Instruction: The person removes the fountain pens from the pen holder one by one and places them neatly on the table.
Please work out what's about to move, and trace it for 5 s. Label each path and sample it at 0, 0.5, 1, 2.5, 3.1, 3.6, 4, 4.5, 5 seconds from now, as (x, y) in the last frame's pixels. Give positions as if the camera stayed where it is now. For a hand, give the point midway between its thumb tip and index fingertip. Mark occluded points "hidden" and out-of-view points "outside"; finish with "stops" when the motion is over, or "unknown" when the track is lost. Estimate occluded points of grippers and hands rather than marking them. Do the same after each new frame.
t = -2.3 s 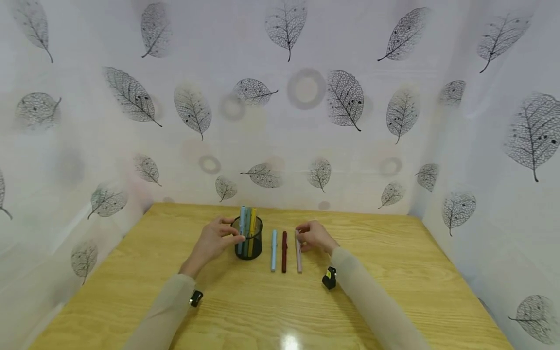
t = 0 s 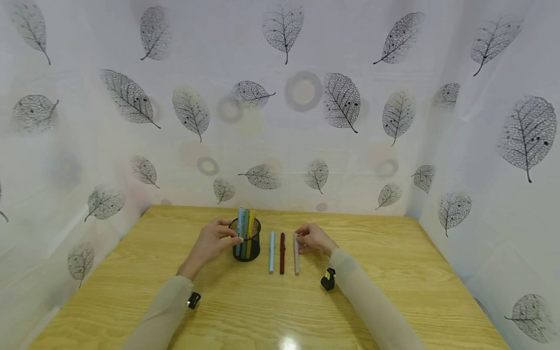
right hand: (295, 238) (296, 238) (296, 236) (267, 230) (259, 228) (255, 224) (253, 218) stops

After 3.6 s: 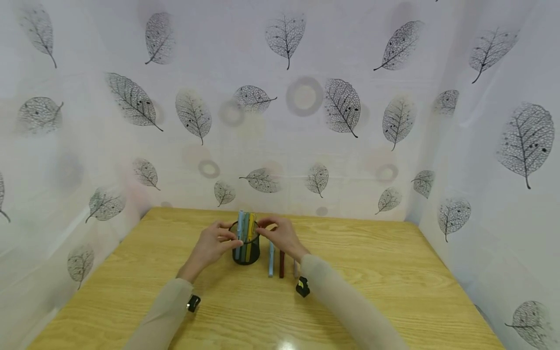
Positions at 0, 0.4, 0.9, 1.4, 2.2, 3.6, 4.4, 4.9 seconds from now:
yellow fountain pen: (249, 236) (249, 236) (250, 236) (250, 236) (252, 235) (265, 221) (272, 232) (278, 234)
right hand: (255, 227) (253, 221) (250, 218) (250, 218) (254, 216) (278, 202) (276, 213) (278, 215)

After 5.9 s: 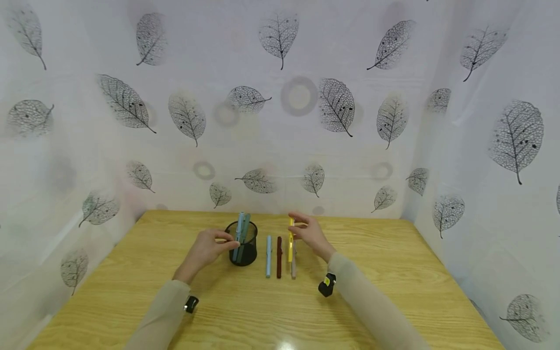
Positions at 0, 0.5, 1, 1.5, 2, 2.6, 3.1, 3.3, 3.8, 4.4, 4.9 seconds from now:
yellow fountain pen: (291, 239) (295, 246) (304, 248) (303, 251) (304, 254) stops
right hand: (288, 221) (295, 228) (302, 234) (304, 240) stops

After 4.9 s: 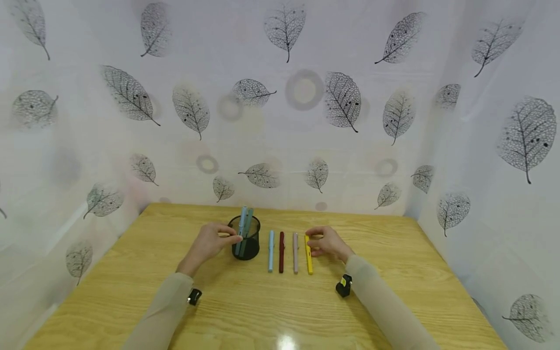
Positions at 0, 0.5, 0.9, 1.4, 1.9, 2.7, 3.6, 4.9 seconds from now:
right hand: (306, 239) (307, 239) (309, 235) (300, 230) (285, 227) (268, 225) (256, 219) (251, 214)

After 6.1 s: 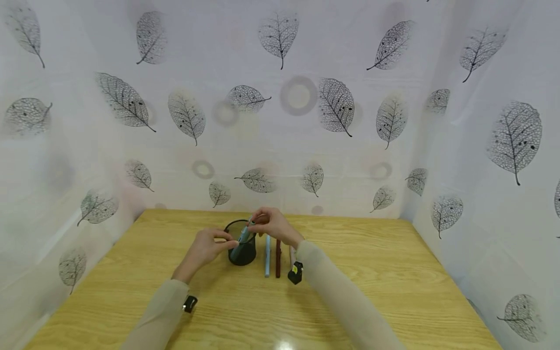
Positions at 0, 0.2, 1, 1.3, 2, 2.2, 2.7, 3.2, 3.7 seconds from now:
gray-green fountain pen: (245, 237) (245, 238) (247, 229) (252, 222) (260, 221) (263, 219) (280, 221) (291, 228) (301, 235)
right hand: (249, 226) (248, 226) (255, 213) (262, 205) (272, 200) (276, 199) (286, 198) (292, 204) (298, 210)

